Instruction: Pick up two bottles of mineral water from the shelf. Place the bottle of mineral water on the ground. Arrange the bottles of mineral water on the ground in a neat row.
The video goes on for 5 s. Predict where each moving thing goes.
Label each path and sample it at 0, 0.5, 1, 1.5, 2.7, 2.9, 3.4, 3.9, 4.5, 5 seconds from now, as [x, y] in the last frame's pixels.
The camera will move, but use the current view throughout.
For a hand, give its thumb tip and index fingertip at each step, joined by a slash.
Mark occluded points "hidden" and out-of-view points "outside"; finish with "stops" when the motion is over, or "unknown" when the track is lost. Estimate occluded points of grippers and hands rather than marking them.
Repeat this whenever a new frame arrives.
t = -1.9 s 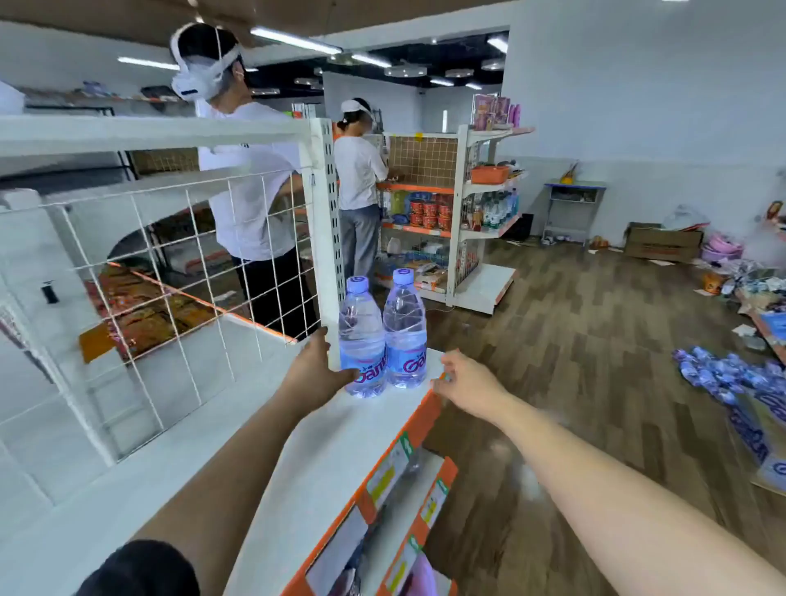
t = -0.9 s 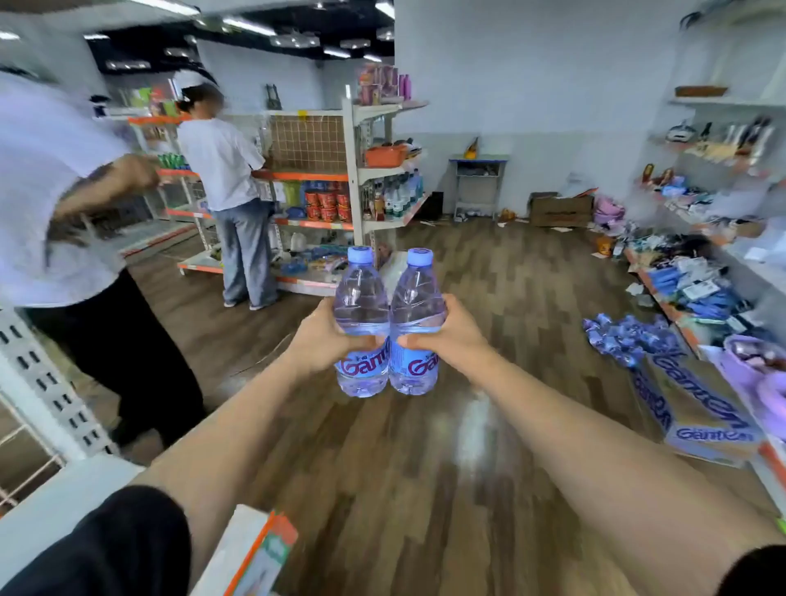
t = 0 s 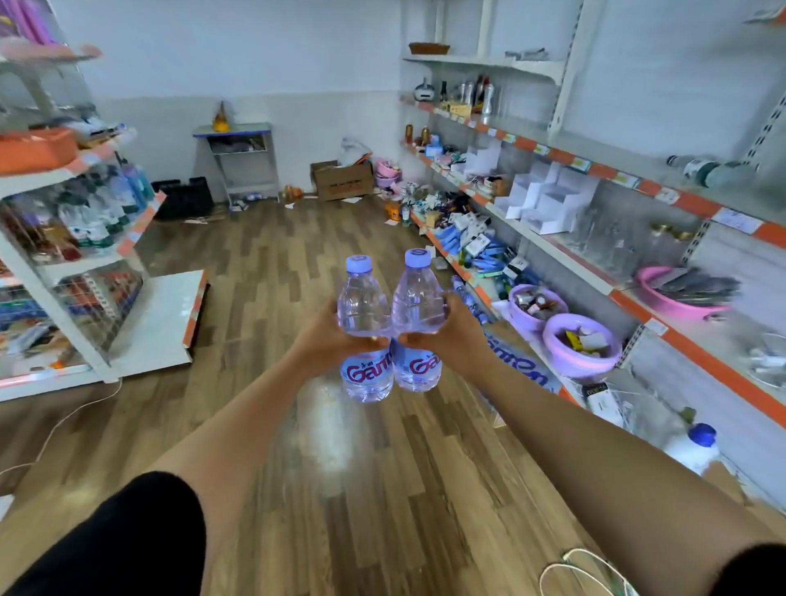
Ganten water bottle: [365, 332] [397, 245] [404, 221] [419, 222] [451, 349] stops
Ganten water bottle: [418, 322] [429, 244] [427, 218] [439, 228] [457, 355] stops
left hand: [389, 345]/[388, 316] [411, 246]/[410, 236] [413, 220]/[413, 216] [422, 223]/[428, 224] [446, 352]/[451, 348] [446, 354]/[451, 349] [445, 355]/[454, 347] [444, 356]/[454, 351] [457, 305]/[466, 302] [463, 304]/[471, 301]
right hand: [396, 335]/[424, 301] [411, 245]/[436, 240] [411, 216]/[437, 217] [428, 224]/[455, 230] [448, 352]/[459, 356] [447, 353]/[460, 359] [447, 357]/[461, 361] [448, 354]/[465, 361] [463, 315]/[474, 320] [476, 310]/[486, 315]

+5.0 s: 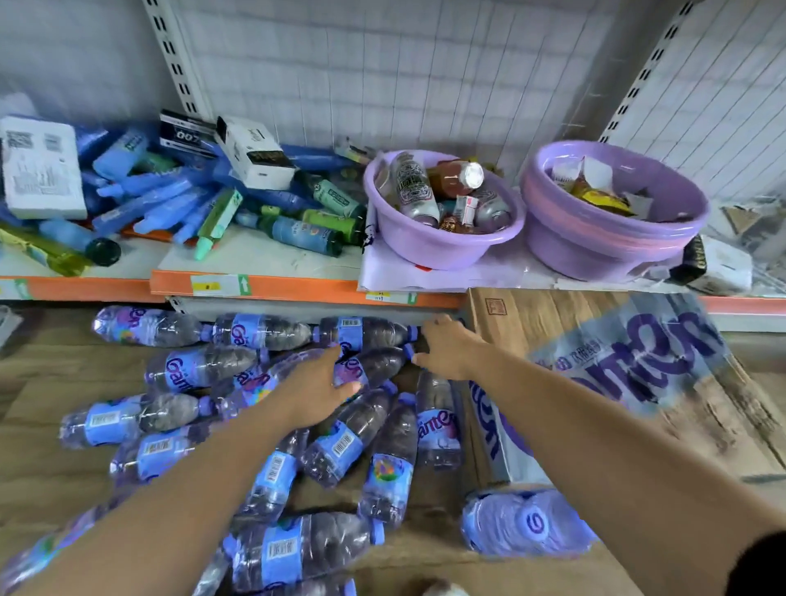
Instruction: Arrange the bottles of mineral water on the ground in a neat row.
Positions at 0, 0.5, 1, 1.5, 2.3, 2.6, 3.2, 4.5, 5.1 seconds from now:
Ganten water bottle: [365, 333] [365, 333] [351, 333] [349, 331] [357, 334] [377, 333] [391, 337] [396, 333] [403, 332]
Ganten water bottle: [368, 366] [368, 366] [385, 368] [391, 365] [407, 332] [427, 323] [439, 334] [435, 332] [443, 335]
left hand: [359, 381]/[341, 341] [401, 371]/[397, 346] [396, 339]/[404, 311] [400, 319]/[395, 317] [356, 316]/[356, 305] [376, 312]/[374, 300] [403, 315]/[389, 295] [384, 314]/[391, 308] [400, 317]/[395, 299]
right hand: [413, 354]/[427, 331] [417, 352]/[416, 351] [403, 342]/[406, 337] [393, 356]/[401, 355] [404, 301]/[401, 300] [418, 302]/[416, 295] [426, 307]/[439, 288] [445, 316]/[436, 308] [447, 316]/[442, 320]

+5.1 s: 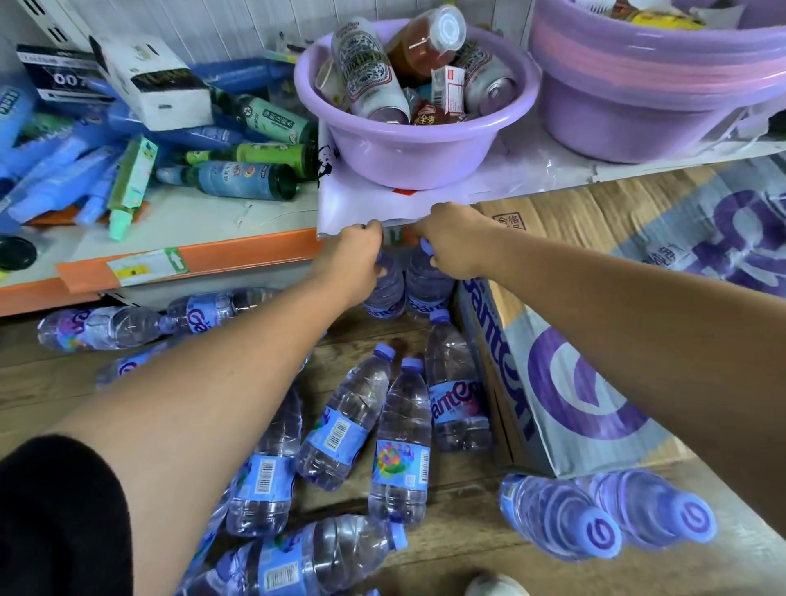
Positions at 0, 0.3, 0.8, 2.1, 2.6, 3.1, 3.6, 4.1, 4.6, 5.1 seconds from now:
Ganten water bottle: [429, 281] [430, 283] [431, 283] [433, 258] stops
Ganten water bottle: [346, 419] [346, 419] [346, 419] [349, 436] [344, 438] [372, 336] [374, 336] [393, 332] [399, 332] [391, 319]
Ganten water bottle: [454, 385] [454, 385] [454, 385] [453, 409] [461, 433] [446, 343] [447, 340] [443, 334] [447, 337] [445, 306]
left hand: [378, 264]/[369, 241] [381, 266]/[377, 246] [379, 266]/[382, 250] [391, 363]/[375, 344] [372, 363]/[354, 349] [364, 310]/[367, 295] [372, 313]/[359, 289] [385, 311]/[383, 286] [393, 314]/[388, 277] [358, 370]/[336, 345]
right hand: [442, 251]/[435, 257] [440, 244]/[443, 249] [449, 245]/[428, 227] [424, 358]/[421, 322] [424, 366]/[427, 351] [444, 304]/[428, 311] [444, 299]/[433, 301] [439, 293]/[441, 275] [462, 295]/[447, 273] [430, 352]/[418, 340]

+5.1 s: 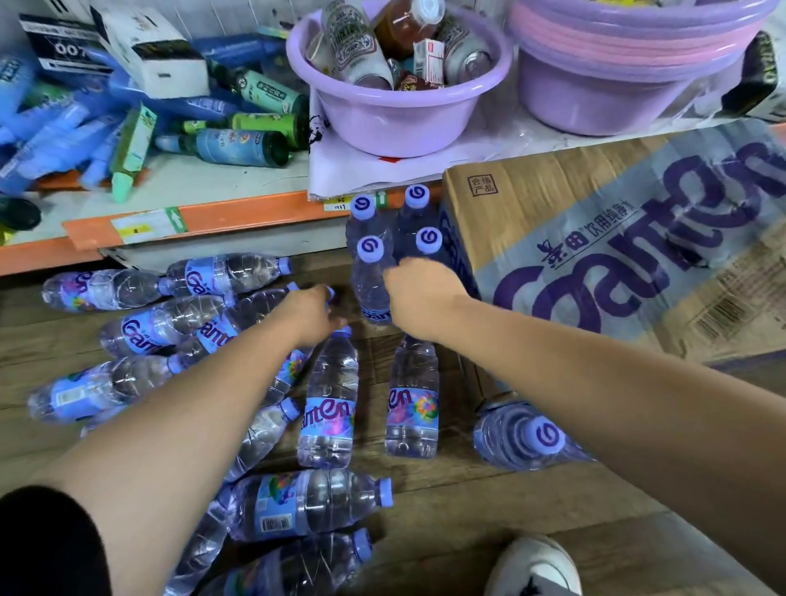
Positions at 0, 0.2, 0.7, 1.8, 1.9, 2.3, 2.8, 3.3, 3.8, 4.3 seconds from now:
Ganten water bottle: [414, 396] [409, 397] [408, 398] [443, 348] [444, 349] [443, 341] [429, 314] stops
Ganten water bottle: [329, 401] [326, 398] [335, 397] [377, 349] [384, 344] [392, 334] [369, 318] stops
Ganten water bottle: [291, 365] [291, 365] [291, 365] [291, 365] [291, 365] [291, 365] [291, 365] [239, 375] [267, 353] [268, 340]
Ganten water bottle: [262, 436] [262, 436] [262, 436] [262, 436] [262, 436] [262, 436] [262, 436] [262, 436] [199, 466] [181, 467]
left hand: [346, 318]/[326, 299] [348, 352]/[337, 325] [354, 338]/[345, 329] [373, 313]/[363, 287] [380, 310]/[367, 284] [390, 306]/[378, 278] [358, 322]/[334, 277] [270, 384]/[260, 357] [285, 405]/[289, 388] [274, 411]/[274, 374]
right hand: [410, 297]/[400, 289] [405, 338]/[408, 325] [395, 335]/[403, 320] [429, 315]/[420, 295] [432, 313]/[423, 293] [439, 298]/[426, 287] [416, 292]/[406, 252] [300, 320]/[292, 302] [310, 313]/[306, 281] [307, 285]/[313, 278]

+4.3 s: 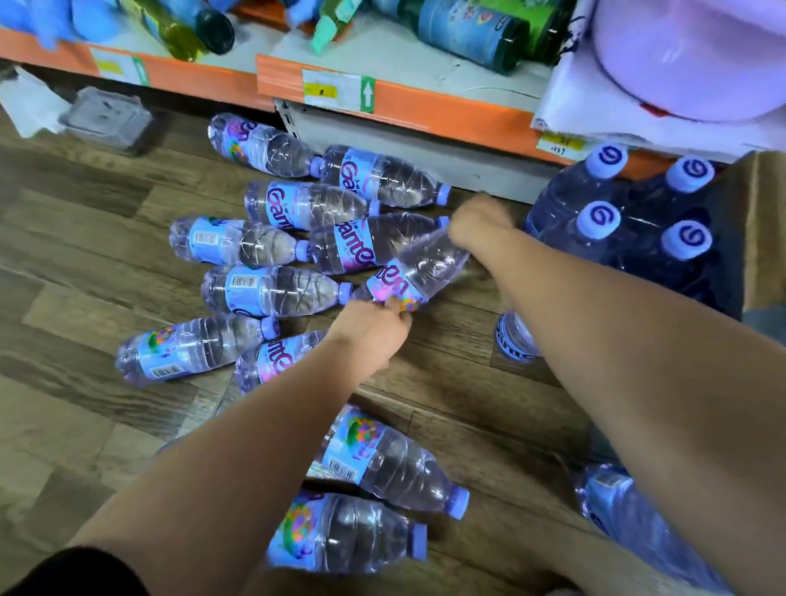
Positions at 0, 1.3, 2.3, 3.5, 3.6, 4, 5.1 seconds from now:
Ganten water bottle: [414, 273] [563, 388] [596, 407] [616, 411] stops
Ganten water bottle: [285, 359] [498, 401] [543, 398] [535, 382] stops
Ganten water bottle: [387, 460] [387, 460] [387, 460] [387, 460] [387, 460] [378, 439] [439, 309]
Ganten water bottle: [271, 470] [271, 470] [271, 470] [271, 470] [271, 470] [254, 465] [253, 405]
left hand: [381, 345]/[393, 308] [556, 390]/[512, 347] [573, 378]/[565, 332] [380, 388]/[385, 328] [355, 395]/[356, 348] [298, 416]/[302, 398] [317, 351]/[309, 306]
right hand: [466, 227]/[472, 222] [603, 402]/[601, 368] [655, 412]/[643, 370] [443, 393]/[430, 370] [434, 402]/[420, 380] [414, 504]/[399, 398] [420, 268]/[429, 250]

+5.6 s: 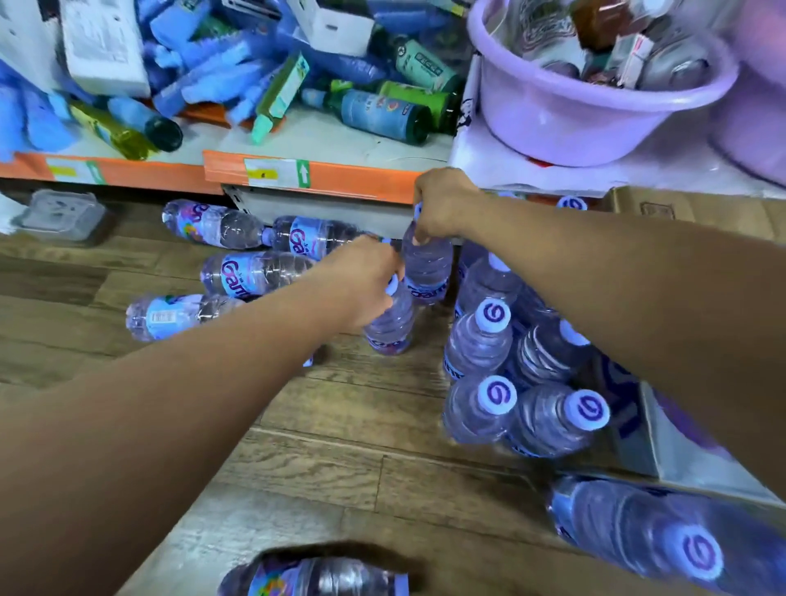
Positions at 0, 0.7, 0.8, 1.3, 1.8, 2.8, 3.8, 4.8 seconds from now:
Ganten water bottle: [427, 261] [444, 231] [441, 222] [436, 215] stops
Ganten water bottle: [389, 317] [439, 286] [444, 286] [444, 286] [408, 313] [408, 313] [408, 313] hidden
Ganten water bottle: [313, 578] [313, 578] [313, 578] [313, 578] [313, 578] outside [321, 484] [413, 332]
Ganten water bottle: [216, 371] [216, 371] [216, 371] [216, 371] [216, 371] [216, 360] [193, 373] [354, 364]
left hand: [386, 283]/[392, 277] [429, 257]/[441, 235] [441, 260]/[444, 230] [451, 267]/[441, 225] [306, 351]/[306, 303] [296, 359]/[308, 324] [191, 354]/[199, 325] [357, 346]/[363, 314]
right hand: [405, 233]/[418, 203] [446, 212]/[439, 199] [444, 213]/[439, 197] [454, 208]/[456, 183] [411, 267]/[405, 224] outside/[318, 546] [285, 482]/[324, 448] [427, 302]/[424, 308]

